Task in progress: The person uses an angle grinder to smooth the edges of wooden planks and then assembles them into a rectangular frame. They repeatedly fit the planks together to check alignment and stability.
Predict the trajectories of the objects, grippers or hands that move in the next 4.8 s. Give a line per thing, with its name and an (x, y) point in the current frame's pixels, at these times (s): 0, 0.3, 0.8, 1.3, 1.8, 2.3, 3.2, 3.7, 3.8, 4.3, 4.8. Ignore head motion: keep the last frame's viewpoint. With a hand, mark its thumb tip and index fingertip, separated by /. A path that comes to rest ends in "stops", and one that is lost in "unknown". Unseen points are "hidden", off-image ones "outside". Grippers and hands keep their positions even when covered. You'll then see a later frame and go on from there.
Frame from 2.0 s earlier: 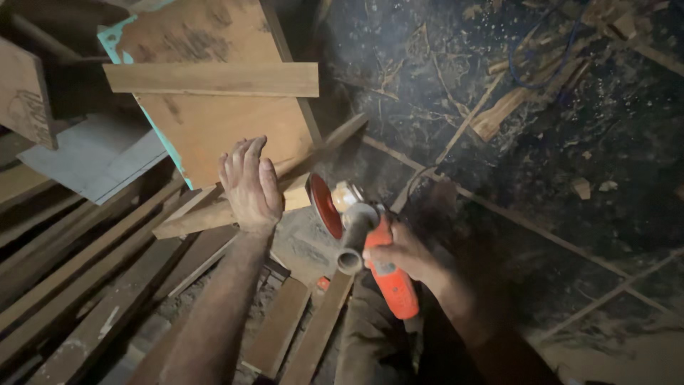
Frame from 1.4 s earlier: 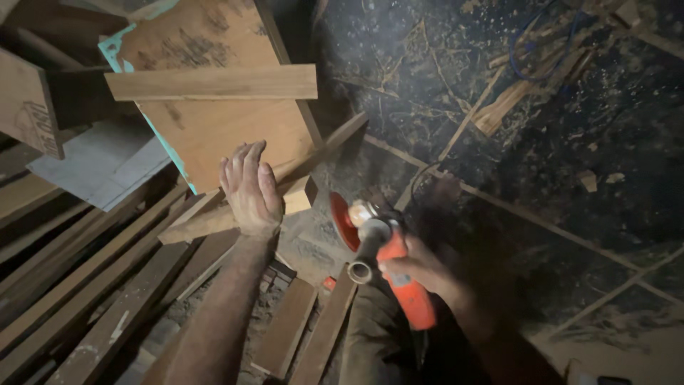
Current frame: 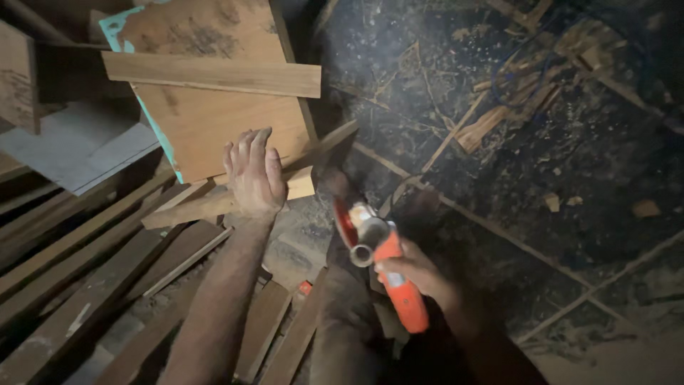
orange angle grinder: (385, 255) (416, 246) (433, 234) (421, 215) (401, 224) (379, 236) (372, 228) (372, 226) (374, 228) (364, 219) (364, 225)
wooden frame section with legs: (229, 202) (229, 199) (227, 194) (208, 187) (212, 188) (219, 193) stops
left hand: (272, 152)/(266, 129) (260, 148)/(253, 127) (240, 145)/(232, 126) (380, 286)/(387, 261) (235, 148)/(219, 128) (243, 131)/(228, 113) (241, 136)/(230, 122) stops
right hand: (384, 267)/(379, 255) (410, 257)/(406, 252) (433, 238)/(427, 224) (433, 230)/(418, 225) (403, 232)/(393, 226) (382, 232)/(373, 226) (367, 231)/(360, 226) (369, 233)/(362, 227) (369, 235)/(362, 229) (362, 227)/(356, 223) (359, 227)/(353, 225)

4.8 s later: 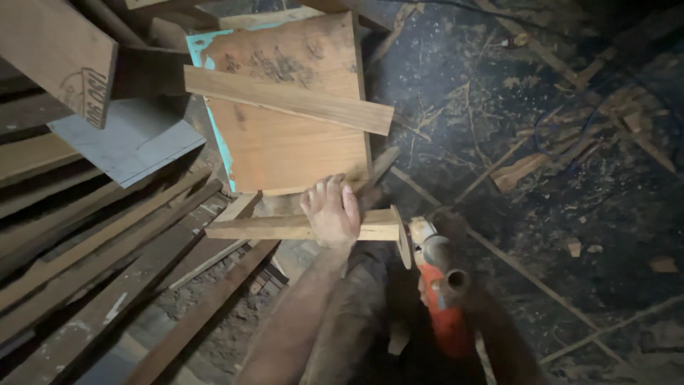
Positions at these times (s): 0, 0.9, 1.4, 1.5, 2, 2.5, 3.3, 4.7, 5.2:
orange angle grinder: (434, 276) (439, 278) (422, 270) (434, 280) (434, 270) (440, 284) (432, 270) (450, 209) (245, 102)
wooden frame section with legs: (301, 228) (275, 227) (270, 221) (269, 225) (266, 226) (264, 226) (261, 217) (354, 197) (354, 197)
left hand: (348, 190)/(341, 175) (342, 188)/(340, 175) (341, 191)/(339, 177) (342, 191)/(340, 178) (345, 193)/(343, 179) (347, 194)/(344, 179) (347, 191)/(345, 176) (484, 297)/(463, 259) (336, 203)/(274, 151)
right hand: (430, 278)/(421, 273) (431, 289)/(425, 279) (413, 284)/(407, 276) (421, 295)/(414, 275) (423, 287)/(415, 276) (429, 298)/(417, 281) (417, 287)/(410, 274) (486, 213)/(471, 179) (319, 92)/(319, 86)

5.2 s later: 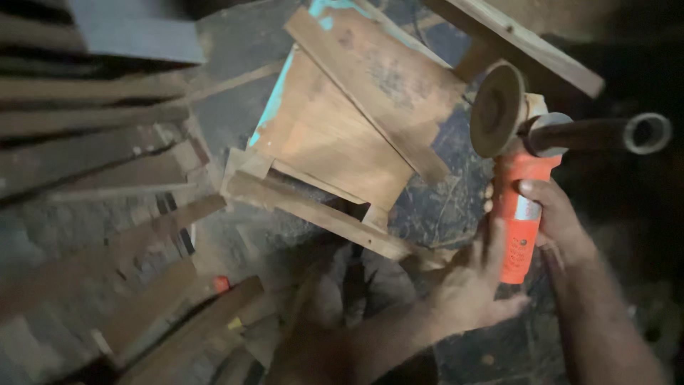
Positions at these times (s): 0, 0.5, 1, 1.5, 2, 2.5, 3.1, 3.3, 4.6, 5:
orange angle grinder: (522, 171) (386, 105) (307, 115) (320, 113) (316, 119) stops
loose wooden plank: (366, 96) (366, 96) (366, 96) (366, 96) (365, 62) (463, 175) (484, 218) (493, 188) (505, 180) (504, 176)
wooden frame section with legs: (326, 217) (326, 217) (357, 214) (353, 219) (337, 224) (328, 223) (306, 186) (307, 185) (282, 202) (279, 207)
left hand: (522, 294)/(491, 216) (430, 170)/(407, 169) (397, 174)/(387, 176) (396, 172)/(390, 171) (392, 171)/(377, 168) (389, 177)/(374, 181) (418, 186)/(409, 161) (421, 187)/(412, 172) (428, 193)/(420, 192) (429, 195)/(422, 193)
right hand: (525, 187)/(501, 172) (381, 141)/(387, 130) (320, 137)/(319, 113) (319, 138)/(322, 120) (392, 118)/(414, 91) (475, 238)/(492, 226) (483, 239)/(466, 223) (496, 208)/(480, 189) (499, 198)/(490, 174) (496, 196)/(491, 173)

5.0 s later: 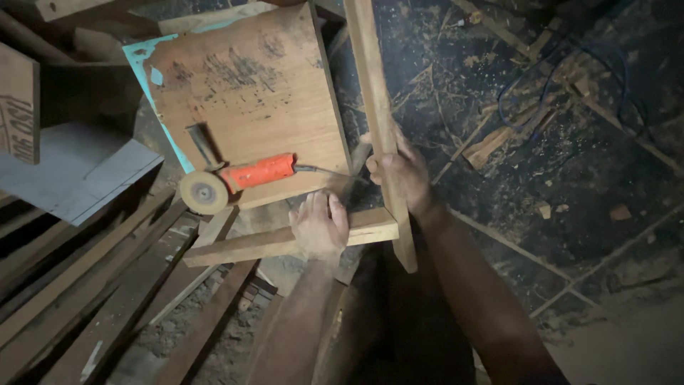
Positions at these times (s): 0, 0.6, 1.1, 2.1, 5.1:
loose wooden plank: (381, 128) (377, 128) (376, 126) (375, 119) (401, 192)
wooden frame section with legs: (291, 242) (294, 240) (292, 241) (287, 244) (305, 238)
left hand: (334, 198)/(329, 198) (333, 200)/(329, 194) (334, 201)/(330, 196) (330, 198)/(325, 194) (339, 187)/(333, 179)
right hand: (386, 157)/(378, 125) (380, 162)/(376, 120) (382, 151)/(375, 117) (385, 156)/(370, 123) (389, 164)/(377, 145)

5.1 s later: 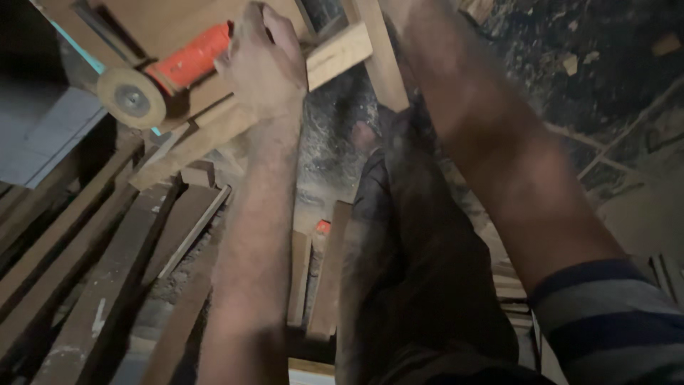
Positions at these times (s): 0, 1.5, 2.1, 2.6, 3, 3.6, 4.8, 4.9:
orange angle grinder: (169, 73) (169, 73) (169, 73) (169, 73) (169, 73) (169, 73) (169, 73) (138, 54)
loose wooden plank: (369, 21) outside outside outside outside outside outside outside
wooden frame section with legs: (251, 107) (221, 107) (221, 107) (224, 107) (226, 115) (222, 126) (150, 81) (151, 73)
left hand: (270, 13)/(264, 11) (263, 27)/(256, 32) (257, 26)/(256, 32) (249, 10)/(250, 8) (234, 14)/(232, 13) (234, 15)/(233, 18) outside outside
right hand: outside outside outside outside outside outside outside (148, 29)/(107, 2)

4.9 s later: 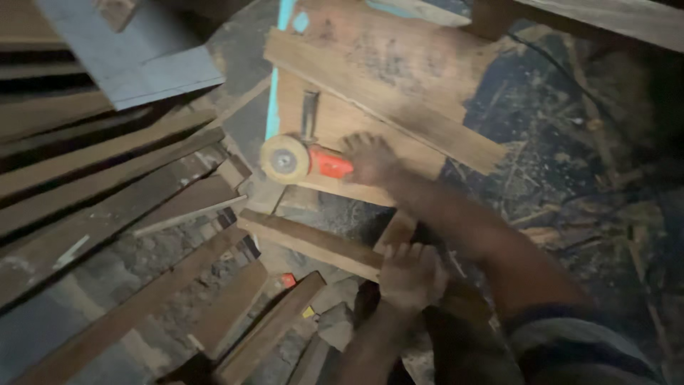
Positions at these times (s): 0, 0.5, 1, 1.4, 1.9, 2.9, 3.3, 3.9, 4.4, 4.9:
orange angle grinder: (318, 161) (415, 184) (562, 348) outside (444, 362) (438, 353) (430, 343) (425, 337) (413, 328) (414, 344)
wooden frame section with legs: (358, 261) (358, 267) (372, 282) (375, 300) (375, 300) (369, 292) (385, 296) (395, 296) stops
left hand: (440, 265)/(428, 264) (430, 267)/(424, 262) (446, 265)/(442, 255) outside outside (459, 288)/(447, 251) (481, 286)/(464, 261) (485, 292)/(467, 265) (487, 294)/(470, 268) (487, 294)/(471, 270)
right hand: (350, 182)/(342, 152) (438, 222)/(430, 178) outside/(544, 364) outside outside outside outside/(467, 371) outside/(473, 355) (463, 384)/(447, 353) outside/(464, 369)

